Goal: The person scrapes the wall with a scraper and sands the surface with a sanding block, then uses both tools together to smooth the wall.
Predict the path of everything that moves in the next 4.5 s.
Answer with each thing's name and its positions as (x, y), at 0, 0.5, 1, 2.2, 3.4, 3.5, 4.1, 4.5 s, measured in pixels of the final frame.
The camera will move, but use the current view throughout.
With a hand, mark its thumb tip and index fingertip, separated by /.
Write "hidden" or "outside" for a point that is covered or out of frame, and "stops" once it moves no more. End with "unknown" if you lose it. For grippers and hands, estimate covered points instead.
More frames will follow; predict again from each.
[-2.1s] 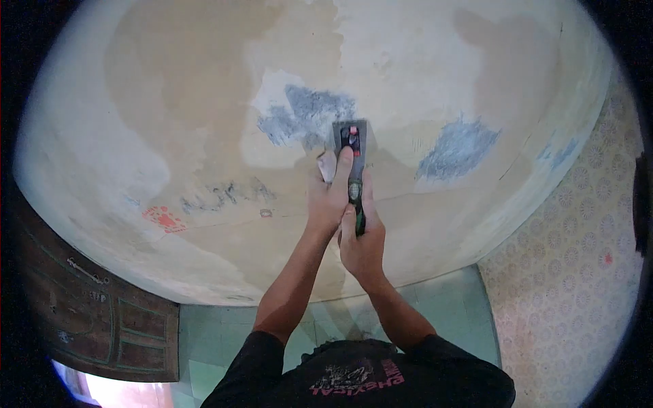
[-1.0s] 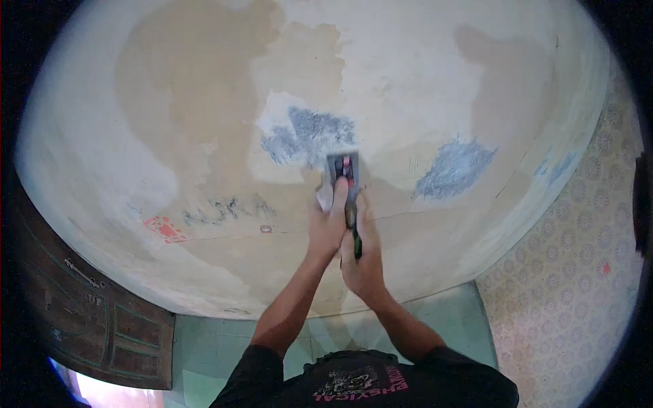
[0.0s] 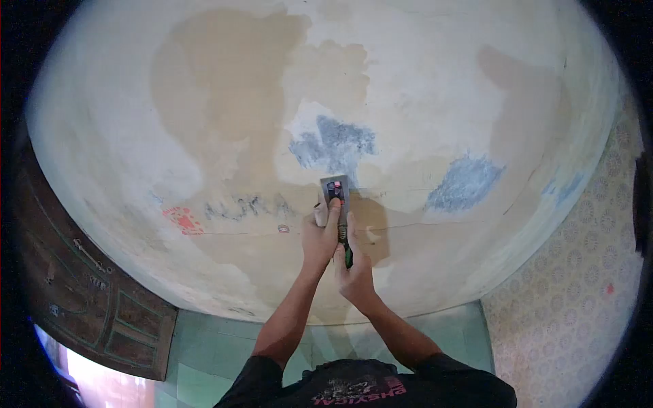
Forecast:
metal scraper with green and black handle: (341, 216) (330, 282) (325, 345) (346, 317) (379, 311) (380, 313) (421, 278) (408, 274)
folded piece of sandpaper: (320, 214) (315, 271) (303, 340) (320, 221) (346, 156) (350, 157) (378, 242) (372, 288)
left hand: (338, 194)/(333, 193) (331, 269)/(317, 273) (315, 337)/(315, 347) (301, 227)/(290, 218) (334, 178)/(347, 166) (333, 179)/(347, 168) (366, 249)/(366, 244) (368, 296)/(370, 295)
right hand: (340, 244)/(355, 210) (326, 301)/(337, 277) (332, 362)/(334, 354) (348, 332)/(354, 326) (376, 324)/(380, 325) (378, 324)/(381, 325) (394, 294)/(403, 301) (376, 285)/(391, 289)

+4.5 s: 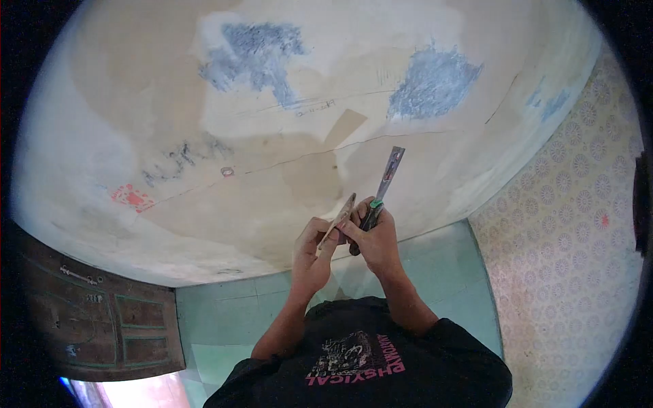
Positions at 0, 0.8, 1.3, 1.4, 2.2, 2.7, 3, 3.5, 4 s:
metal scraper with green and black handle: (380, 198) (362, 230) (368, 243) (372, 242) (363, 231) (359, 220) (353, 228) (351, 243) (373, 238)
folded piece of sandpaper: (338, 221) (317, 260) (307, 263) (313, 262) (298, 253) (298, 247) (294, 250) (293, 260) (314, 252)
left hand: (334, 232)/(337, 230) (307, 262)/(307, 249) (295, 269)/(294, 262) (300, 272)/(301, 264) (278, 248)/(277, 242) (279, 263)/(278, 254) (273, 263)/(273, 254) (284, 267)/(271, 274) (296, 261)/(296, 270)
right hand: (341, 218)/(361, 219) (325, 263)/(344, 245) (333, 264)/(347, 259) (337, 260)/(351, 255) (318, 256)/(344, 244) (319, 238)/(342, 234) (315, 247)/(337, 246) (312, 260)/(330, 260) (332, 249)/(353, 248)

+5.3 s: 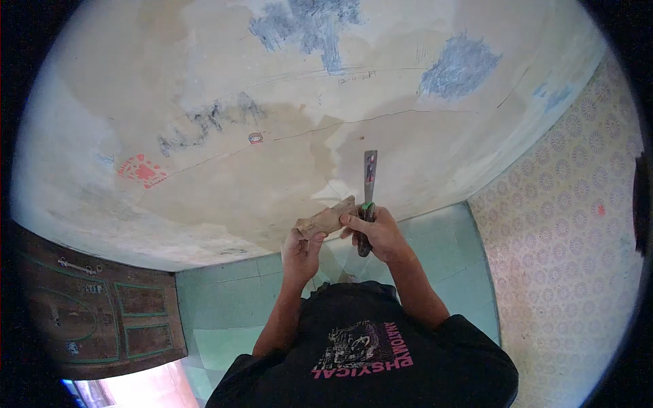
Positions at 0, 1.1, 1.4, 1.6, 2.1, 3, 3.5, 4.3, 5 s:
metal scraper with green and black handle: (368, 200) (393, 208) (384, 204) (379, 206) (370, 198) (356, 208) (344, 220) (367, 210) (372, 221)
folded piece of sandpaper: (326, 220) (343, 215) (339, 212) (335, 214) (334, 215) (333, 236) (332, 243) (332, 211) (285, 38)
left hand: (320, 235)/(314, 228) (331, 234)/(326, 238) (325, 222)/(313, 227) (328, 210)/(323, 209) (329, 205)/(327, 207) (332, 218)/(326, 217) (326, 221)/(322, 223) (332, 212)/(331, 206) (265, 69)/(287, 35)
right hand: (342, 216)/(346, 220) (361, 216)/(367, 222) (357, 211)/(361, 217) (350, 219)/(359, 220) (347, 202)/(349, 204) (343, 218)/(345, 221) (337, 235)/(340, 226) (348, 216)/(352, 221) (351, 233)/(360, 240)

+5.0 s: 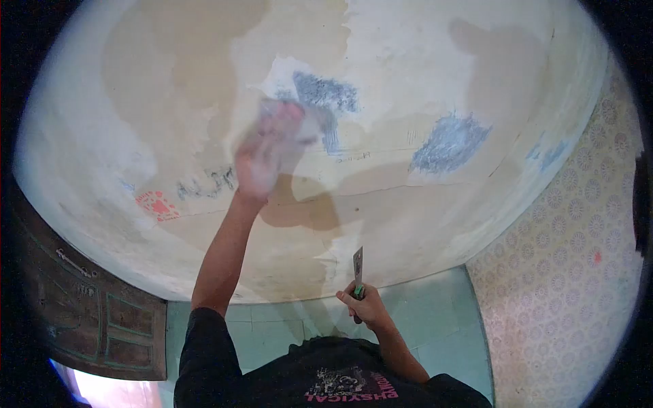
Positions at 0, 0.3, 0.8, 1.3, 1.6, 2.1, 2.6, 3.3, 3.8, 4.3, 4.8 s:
metal scraper with green and black handle: (358, 285) (357, 277) (349, 273) (363, 280) (368, 281) (367, 290) (364, 259) (340, 166) (337, 176) stops
folded piece of sandpaper: (293, 120) (277, 101) (325, 144) (320, 94) (331, 145) (340, 171) (308, 206) (235, 201) (290, 213) (321, 221) (333, 219)
left hand: (274, 146)/(294, 119) (266, 126)/(272, 90) (300, 159)/(323, 135) (309, 115)/(320, 86) (315, 155)/(335, 133) (321, 174)/(336, 157) (297, 221)/(314, 202) (224, 210)/(226, 191) (281, 209)/(286, 191) (305, 210)/(318, 200) (320, 210)/(327, 206)
right hand: (338, 294)/(345, 300) (337, 285)/(344, 291) (335, 283)/(340, 288) (350, 284)/(352, 289) (356, 288)/(358, 293) (356, 295)/(357, 300) (366, 264)/(373, 242) (332, 185)/(329, 150) (327, 193)/(326, 162) (316, 208)/(331, 165) (311, 217)/(321, 185)

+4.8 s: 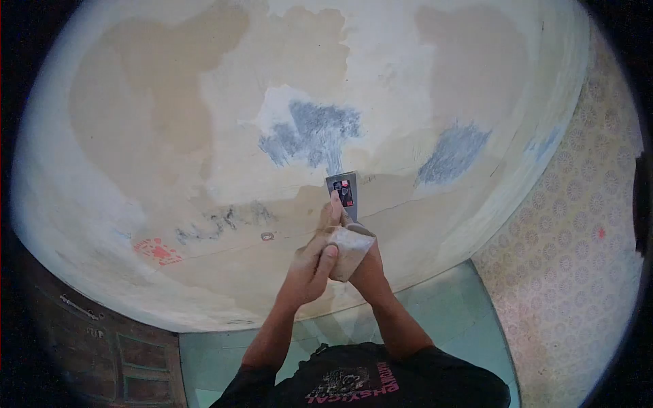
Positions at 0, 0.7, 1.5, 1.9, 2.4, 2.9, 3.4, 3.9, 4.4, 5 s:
metal scraper with green and black handle: (348, 208) (347, 199) (344, 190) (347, 202) (347, 199) (343, 180) (330, 176) (324, 188) (318, 166) (321, 160)
folded piece of sandpaper: (348, 252) (359, 247) (359, 244) (368, 253) (367, 240) (360, 224) (346, 218) (342, 226) (339, 207) (339, 201)
left hand: (334, 245)/(339, 238) (340, 238)/(345, 215) (338, 237)/(339, 206) (349, 243)/(354, 214) (349, 236)/(353, 216) (340, 215)/(342, 192) (325, 213)/(325, 191) (317, 220)/(316, 196) (316, 207)/(310, 182) (314, 195)/(317, 174)
right hand: (323, 251)/(330, 216) (321, 249)/(332, 204) (333, 239)/(331, 203) (329, 244)/(338, 212) (338, 241)/(339, 205) (330, 239)/(342, 211) (323, 238)/(340, 213) (314, 243)/(323, 219) (314, 234)/(319, 209) (314, 229)/(322, 203)

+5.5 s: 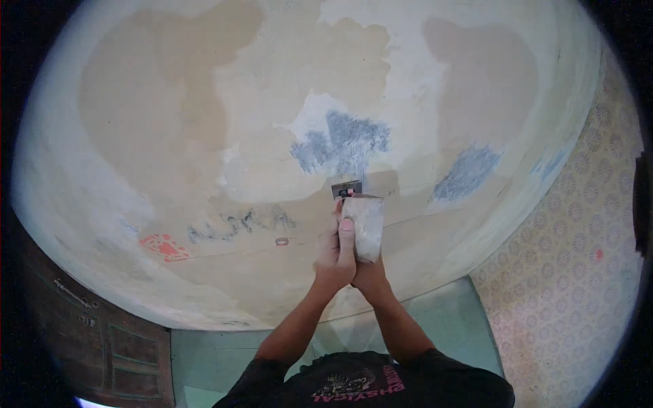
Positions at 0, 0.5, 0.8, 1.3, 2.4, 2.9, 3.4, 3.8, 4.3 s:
metal scraper with green and black handle: (347, 192) (348, 179) (348, 181) (347, 179) (361, 202) (361, 177) (361, 194) (357, 188) (349, 190)
folded piece of sandpaper: (363, 227) (367, 215) (369, 216) (371, 211) (381, 234) (380, 216) (378, 228) (382, 218) (370, 222)
left hand: (344, 222)/(343, 201) (345, 207)/(348, 190) (350, 207)/(353, 191) (350, 207)/(345, 188) (359, 223)/(357, 198) (356, 212)/(361, 196) (357, 217)/(361, 200) (359, 215)/(361, 197) (352, 221)/(351, 201)
right hand: (335, 249)/(346, 225) (338, 239)/(346, 221) (337, 240)/(344, 218) (338, 240)/(351, 215) (346, 241)/(353, 216) (348, 237)/(364, 214) (350, 245)/(363, 221) (350, 242)/(363, 221) (344, 242)/(353, 218)

